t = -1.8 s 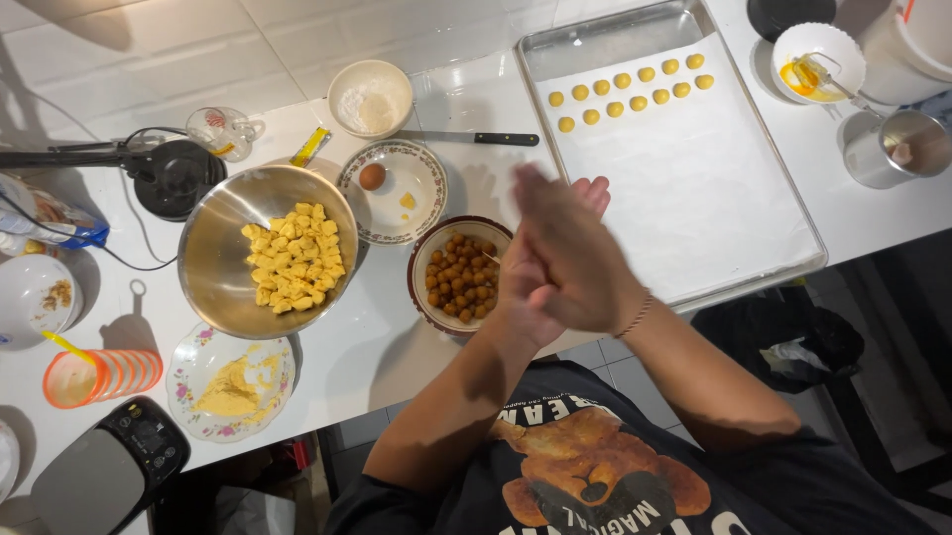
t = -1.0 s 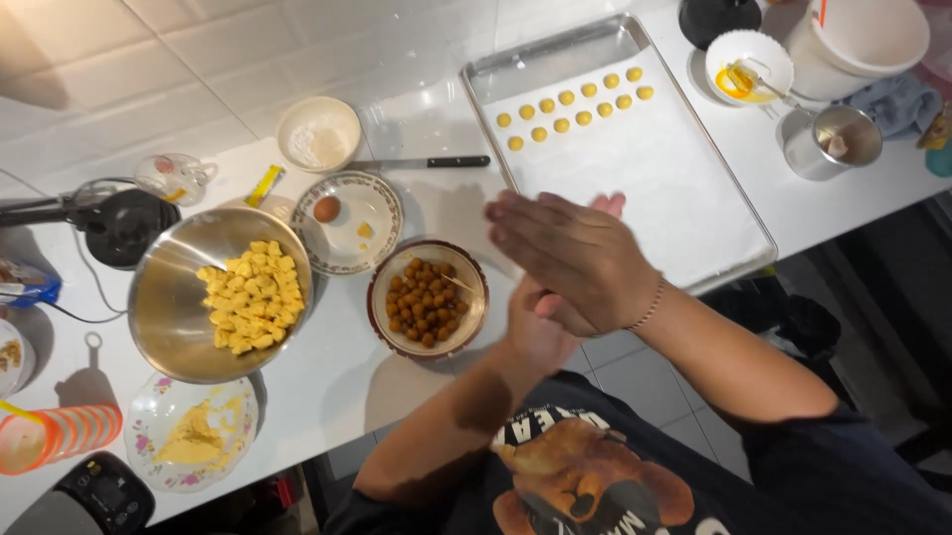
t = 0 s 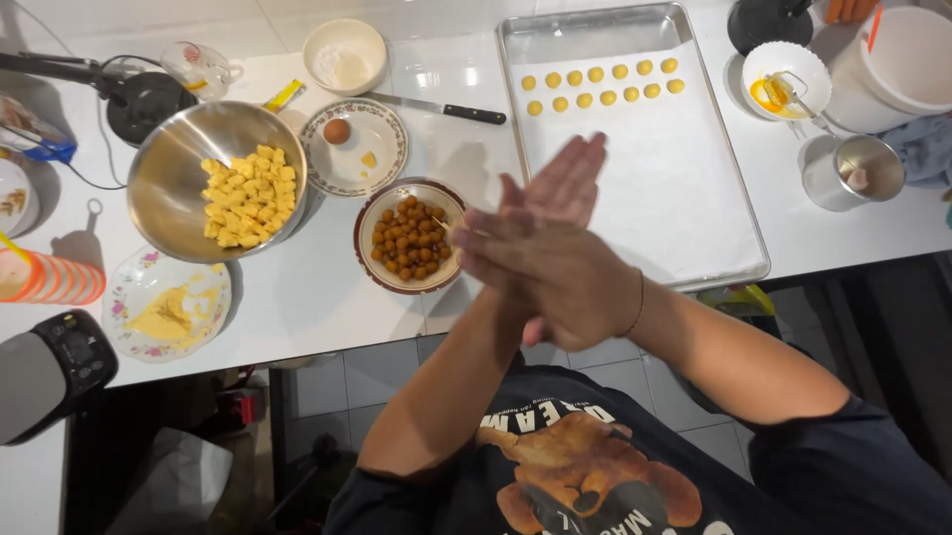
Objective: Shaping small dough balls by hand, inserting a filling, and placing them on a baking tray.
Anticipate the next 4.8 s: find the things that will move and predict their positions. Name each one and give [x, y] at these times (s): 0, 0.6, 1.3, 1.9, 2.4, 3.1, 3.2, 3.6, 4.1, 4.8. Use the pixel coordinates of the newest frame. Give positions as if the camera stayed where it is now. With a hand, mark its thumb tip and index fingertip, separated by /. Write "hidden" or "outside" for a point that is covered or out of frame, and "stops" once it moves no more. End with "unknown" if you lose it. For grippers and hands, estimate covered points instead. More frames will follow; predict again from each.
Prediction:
round yellow dough ball: hidden hidden [490, 433] hidden hidden hidden hidden hidden hidden [486, 508]
left hand: [491, 176]/[570, 129] [427, 321]/[518, 281] [456, 367]/[502, 338] [500, 516]/[541, 392] outside/[541, 508] [449, 425]/[502, 327] [466, 361]/[521, 319] [473, 374]/[523, 343] outside/[551, 410] [478, 381]/[552, 334]
right hand: [526, 353]/[450, 255] [421, 520]/[381, 426] outside/[428, 375] outside/[385, 453] outside/[410, 450] outside/[378, 467] outside/[419, 424] outside/[377, 448] outside/[431, 393] outside/[405, 501]

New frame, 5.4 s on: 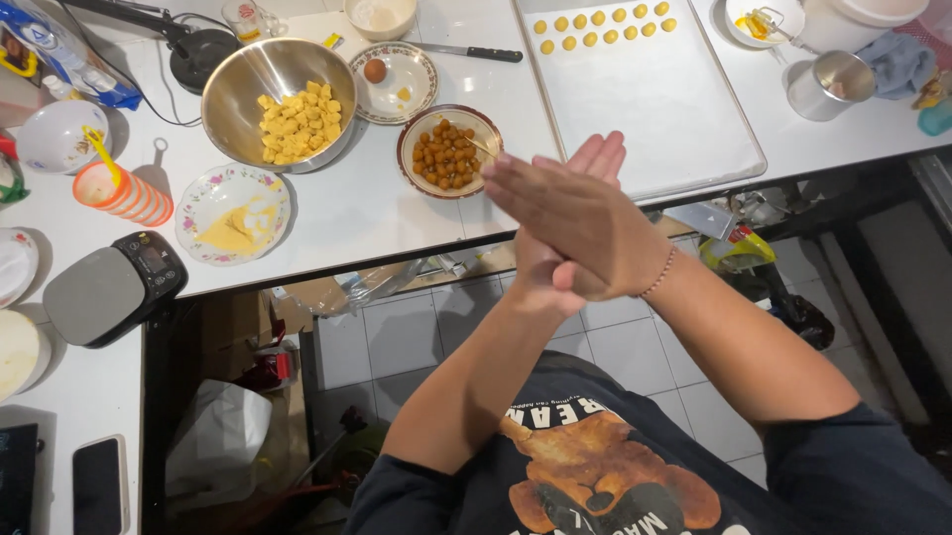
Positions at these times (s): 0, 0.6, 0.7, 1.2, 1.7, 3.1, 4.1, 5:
round yellow dough ball: [572, 234] [571, 238] [570, 234] [570, 221] [569, 209] [643, 42] [601, 42] [588, 44]
left hand: [556, 172]/[608, 149] [542, 174]/[582, 145] [538, 171]/[578, 146] [559, 222]/[596, 170] [544, 160]/[581, 135] outside outside outside
right hand: [561, 270]/[492, 191] [687, 194]/[559, 124] [637, 224]/[543, 134] [533, 291]/[475, 211] [688, 134]/[574, 93] [638, 27]/[640, 2] [590, 28]/[600, 14] [600, 18]/[601, 10]

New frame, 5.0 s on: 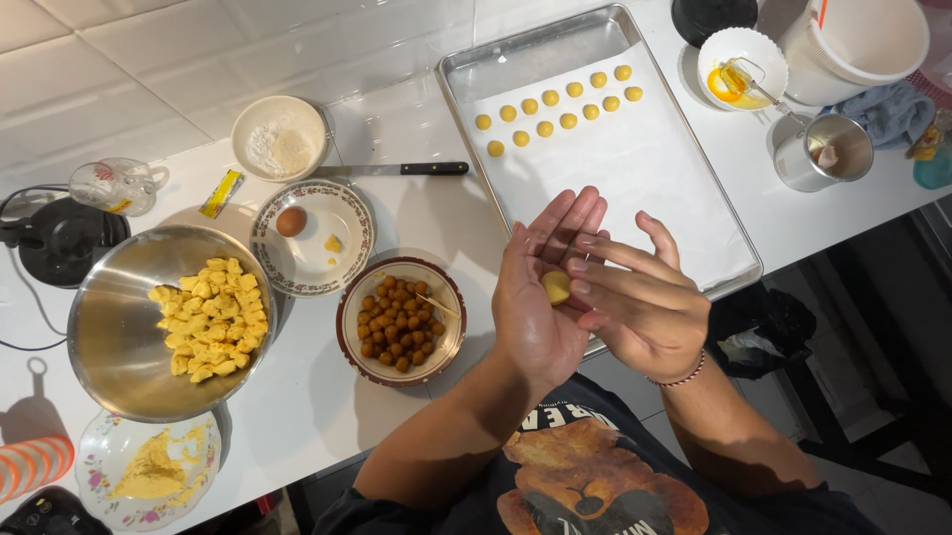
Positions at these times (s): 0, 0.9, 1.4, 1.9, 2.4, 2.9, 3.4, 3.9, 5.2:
round yellow dough ball: [555, 287] [544, 260] [517, 172] [508, 175] stops
left hand: [520, 231]/[569, 197] [455, 243]/[500, 200] [304, 392]/[309, 343] [294, 416]/[299, 371] [291, 429]/[294, 381] [258, 464]/[257, 423] [251, 427]/[257, 395] [150, 515]/[148, 483] outside
right hand: [572, 320]/[571, 296] [543, 278]/[548, 238] [513, 178]/[513, 160] [503, 184]/[504, 159] [507, 180]/[505, 164] [570, 172]/[572, 155] [468, 327]/[462, 315] [234, 329]/[214, 328] [208, 291]/[198, 286]

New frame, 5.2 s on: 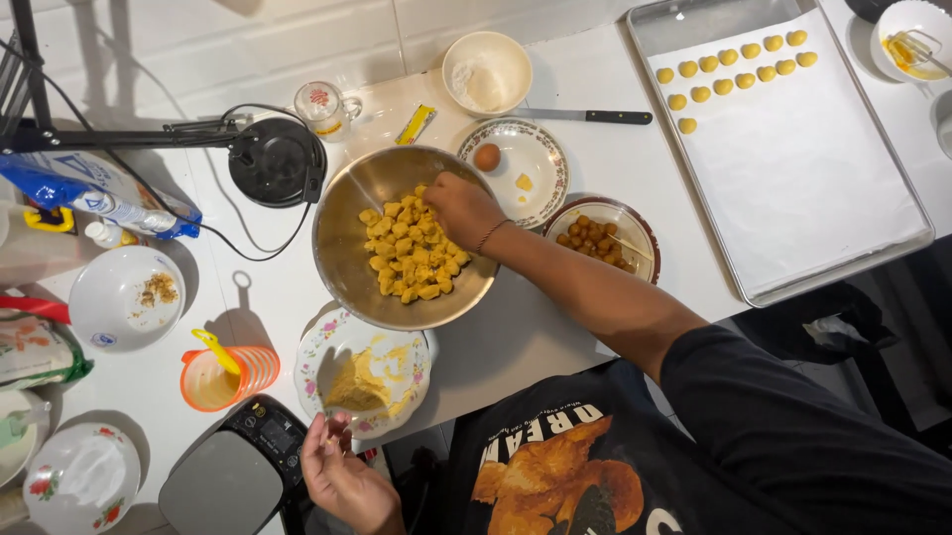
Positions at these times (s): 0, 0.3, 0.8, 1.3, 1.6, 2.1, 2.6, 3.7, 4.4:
yellow dough piece: hidden [500, 271] [543, 337] [560, 325] [557, 301] [555, 291] [617, 272] [662, 309] [650, 299]
left hand: [329, 444]/[317, 419] [396, 378]/[398, 351] [525, 331]/[527, 310] [565, 329]/[550, 303] [557, 304]/[544, 287] [555, 300]/[533, 279] [611, 279]/[596, 256] [614, 243]/[692, 189] [579, 244]/[664, 188]
right hand: [436, 208]/[423, 204] [499, 293]/[488, 261] [548, 356]/[545, 330] [580, 328]/[575, 326] [579, 299]/[575, 290] [569, 181]/[563, 186] [635, 282]/[628, 267] [654, 309]/[640, 255] [657, 295]/[642, 274]

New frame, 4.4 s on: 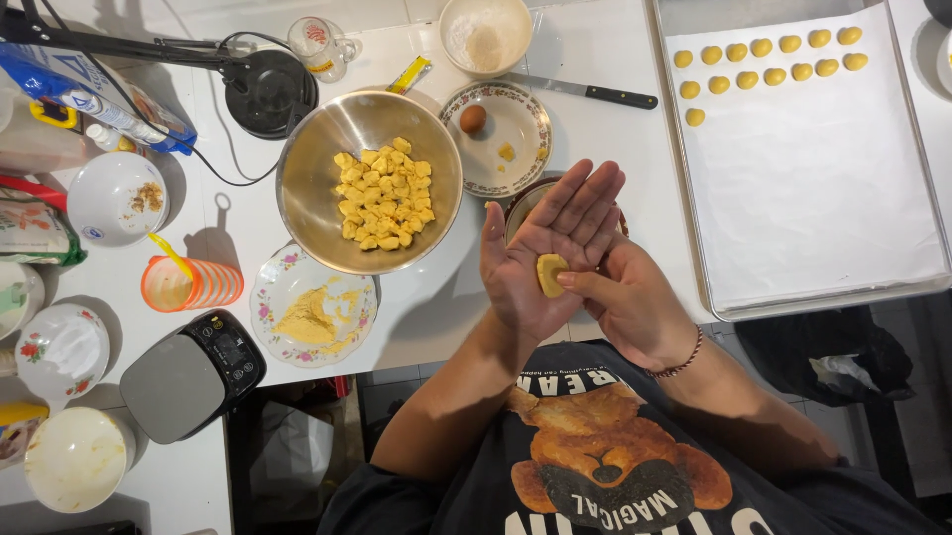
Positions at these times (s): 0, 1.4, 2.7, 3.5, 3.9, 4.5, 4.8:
yellow dough piece: [552, 275] [542, 283] [531, 281] [534, 278] [497, 271] [453, 283] [430, 295]
left hand: [486, 206]/[588, 163] [465, 215]/[579, 164] [443, 222]/[510, 181] [448, 224]/[542, 191] [476, 210]/[569, 209] [346, 225]/[410, 195] [376, 252]/[429, 212]
right hand: [558, 272]/[555, 250] [567, 277]/[558, 237] [528, 272]/[525, 252] [536, 270]/[527, 259] [430, 110]/[465, 79] [390, 241]/[463, 192] [615, 237]/[617, 224]

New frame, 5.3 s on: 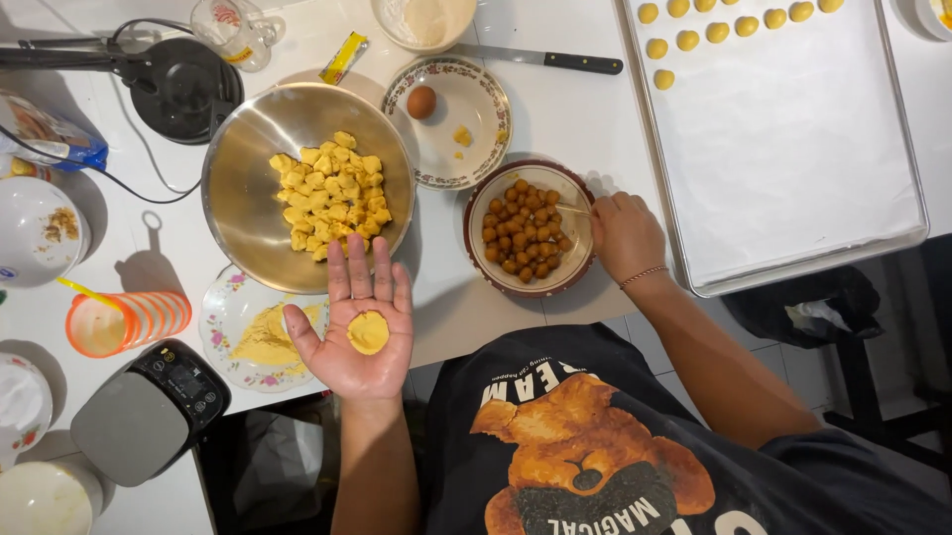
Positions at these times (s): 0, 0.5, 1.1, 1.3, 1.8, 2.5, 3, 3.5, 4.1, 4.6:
yellow dough piece: [367, 331] [360, 324] [359, 320] [359, 323] [361, 320] [398, 296] [468, 276] [472, 286] [387, 341] [364, 441]
wooden toothpick: [574, 210] [574, 214] [570, 212] [567, 213] [567, 210] [572, 202] [517, 271] [524, 278] [558, 204] [576, 201]
brown filling ball: hidden hidden hidden hidden hidden [555, 189] [480, 273] [471, 286] [387, 338] [363, 438]
left hand: [282, 312]/[331, 244] [274, 306]/[322, 238] [274, 300]/[322, 233] [272, 303]/[321, 236] [276, 299]/[323, 235] [324, 265]/[377, 210] [399, 221]/[485, 172] [406, 230]/[486, 172] [312, 311]/[361, 245] [282, 457]/[303, 371]
right hand: [594, 217]/[598, 214] [591, 225]/[593, 222] [588, 224]/[589, 226] [580, 221]/[582, 224] [581, 219]/[580, 218] [584, 211]/[586, 212] [537, 275]/[531, 275] [561, 290]/[540, 288] [568, 220]/[571, 212] [512, 130]/[504, 126]

